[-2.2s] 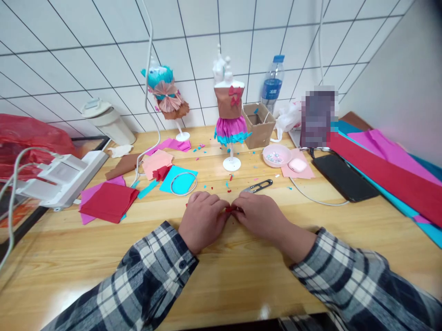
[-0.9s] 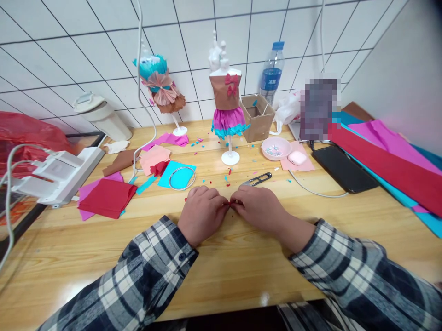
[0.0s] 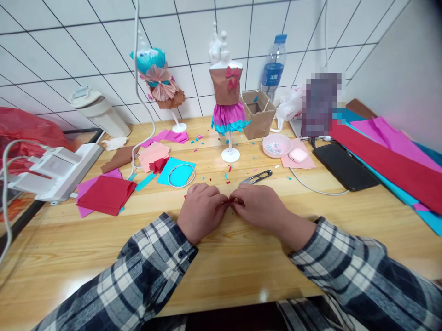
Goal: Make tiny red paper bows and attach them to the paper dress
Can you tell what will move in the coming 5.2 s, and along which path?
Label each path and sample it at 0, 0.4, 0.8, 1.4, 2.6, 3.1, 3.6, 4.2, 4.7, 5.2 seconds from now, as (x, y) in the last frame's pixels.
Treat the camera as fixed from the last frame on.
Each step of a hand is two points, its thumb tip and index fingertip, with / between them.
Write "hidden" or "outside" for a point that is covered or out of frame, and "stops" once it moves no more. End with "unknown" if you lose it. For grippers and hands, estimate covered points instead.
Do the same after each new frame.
tiny red paper bow: (231, 200) (230, 200) (229, 200) (229, 200) (220, 198) (221, 198) (219, 190) (225, 193) (227, 195) (224, 192)
black thread snips: (258, 177) (258, 177) (258, 177) (258, 177) (258, 177) (249, 182) (253, 177) stops
left hand: (227, 203)/(226, 205) (227, 203)/(226, 204) (226, 204)/(225, 204) (225, 204)/(228, 204) (218, 199)/(218, 201) (218, 199)/(217, 202) (217, 193)/(216, 197) (222, 195)/(220, 201) (224, 198)/(224, 199) (220, 194)/(220, 196)
right hand: (234, 201)/(234, 203) (235, 200)/(235, 203) (235, 200)/(235, 203) (234, 203)/(234, 205) (258, 173)/(256, 169) (251, 182)/(249, 183) (240, 186)/(240, 188) (223, 196)/(226, 199) (223, 199)/(231, 202) (222, 198)/(227, 202)

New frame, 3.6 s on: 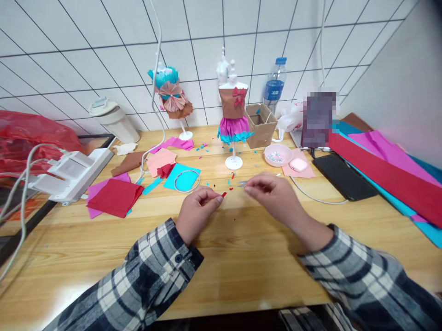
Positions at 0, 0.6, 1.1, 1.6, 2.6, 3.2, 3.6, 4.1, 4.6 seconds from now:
tiny red paper bow: (223, 195) (229, 198) (232, 200) (229, 197) (228, 199) (231, 216) (237, 231) (233, 215) (231, 202)
left hand: (222, 198)/(220, 202) (227, 200)/(225, 205) (228, 203)/(229, 204) (225, 199)/(225, 201) (227, 200)/(227, 203) (222, 211)/(229, 213) (230, 224)/(237, 227) (229, 215)/(230, 217) (230, 203)/(226, 207)
right hand: (243, 192)/(243, 194) (227, 201)/(230, 204) (228, 203)/(235, 207) (227, 203)/(231, 206) (226, 204)/(232, 207) (234, 215)/(230, 207) (239, 217)/(236, 220) (239, 214)/(239, 215) (238, 210)/(236, 211)

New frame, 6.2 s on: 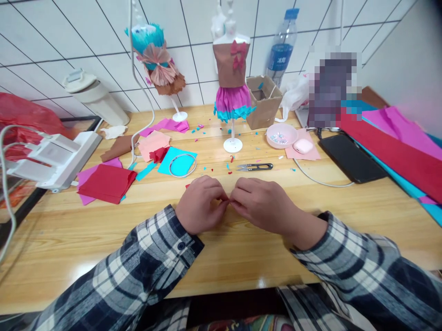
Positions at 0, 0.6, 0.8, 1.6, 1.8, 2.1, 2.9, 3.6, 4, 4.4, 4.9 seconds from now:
tiny red paper bow: (229, 200) (227, 184) (231, 188) (228, 186) (230, 186) (231, 191) (232, 192) (229, 188) (230, 192) (229, 196) (230, 192)
left hand: (227, 200)/(226, 204) (226, 187)/(225, 189) (230, 192)/(230, 195) (227, 187)/(229, 193) (229, 190)/(230, 197) (231, 196)/(230, 205) (222, 188)/(227, 192) (230, 193)/(229, 199) (230, 196)/(229, 205) (230, 199)/(229, 208) (229, 196)/(228, 204)
right hand: (234, 201)/(238, 203) (240, 182)/(232, 171) (230, 194)/(225, 188) (231, 188)/(231, 190) (230, 190)/(231, 194) (229, 195)/(231, 191) (230, 197)/(233, 195) (228, 199)/(231, 192) (229, 196)/(234, 186) (231, 199)/(228, 192) (233, 195)/(236, 193)

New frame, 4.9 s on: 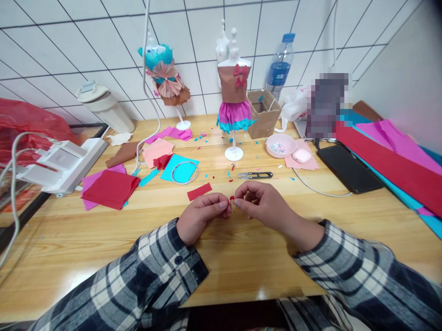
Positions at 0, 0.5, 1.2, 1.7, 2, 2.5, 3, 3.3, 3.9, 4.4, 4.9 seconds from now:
tiny red paper bow: (231, 200) (230, 206) (228, 207) (227, 203) (229, 201) (229, 199) (229, 200) (224, 196) (219, 190) (222, 194) (223, 195)
black thread snips: (257, 175) (257, 175) (257, 175) (257, 175) (257, 175) (257, 175) (257, 175) (252, 180) (231, 189) (229, 193) (229, 195)
left hand: (230, 204)/(229, 212) (231, 205)/(228, 215) (230, 206)/(228, 215) (226, 197)/(230, 206) (229, 201)/(229, 202) (225, 196)/(228, 195) (228, 200)/(227, 203) (224, 194)/(223, 200) (217, 190)/(218, 192) (220, 192)/(221, 197) (222, 194)/(222, 199)
right hand: (234, 202)/(237, 201) (231, 206)/(232, 205) (233, 207)/(227, 203) (236, 204)/(232, 203) (233, 201)/(233, 201) (234, 199)/(235, 200) (243, 187)/(241, 180) (253, 182)/(254, 182) (232, 196)/(231, 205) (230, 202)/(230, 209) (229, 203)/(234, 212)

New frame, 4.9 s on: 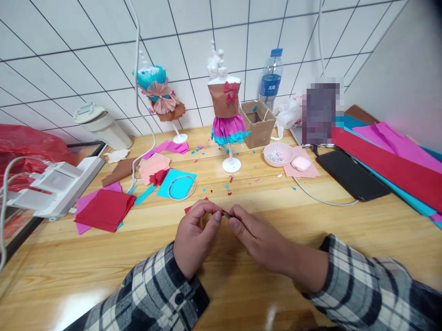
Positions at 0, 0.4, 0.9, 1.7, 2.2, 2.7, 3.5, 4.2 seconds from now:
tiny red paper bow: (222, 212) (222, 213) (223, 212) (232, 210) (225, 211) (234, 229) (228, 221) (222, 212)
black thread snips: (228, 214) (228, 214) (229, 213) (256, 208) (238, 240) (248, 218) (242, 213) (228, 220)
left hand: (220, 212)/(221, 217) (220, 212)/(221, 218) (222, 212)/(222, 217) (229, 218)/(230, 203) (231, 217)/(239, 219) (233, 230)/(235, 240) (230, 222)/(231, 222) (223, 215)/(223, 218)
right hand: (228, 221)/(234, 231) (229, 220)/(235, 230) (230, 219)/(237, 229) (240, 212)/(246, 216) (239, 223)/(230, 221) (231, 238)/(226, 228) (234, 217)/(234, 217) (229, 227)/(236, 236)

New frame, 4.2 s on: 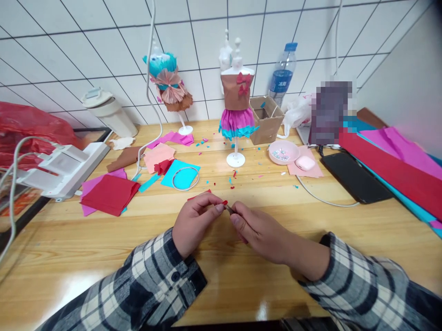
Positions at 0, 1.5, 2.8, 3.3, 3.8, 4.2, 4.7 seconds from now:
tiny red paper bow: (225, 203) (225, 200) (231, 210) stops
black thread snips: (231, 211) (250, 196) (253, 206) hidden hidden hidden hidden
left hand: (226, 206)/(226, 208) (228, 204)/(228, 199) (232, 213)/(232, 199) (234, 215)/(230, 197) (235, 214)/(232, 207) (233, 210)/(229, 212) (234, 208)/(228, 212)
right hand: (231, 218)/(237, 227) (241, 201)/(247, 204) (236, 212)/(234, 209) (234, 212)/(234, 212) (236, 210)/(233, 210) (235, 210)/(234, 211) (234, 208)/(233, 206)

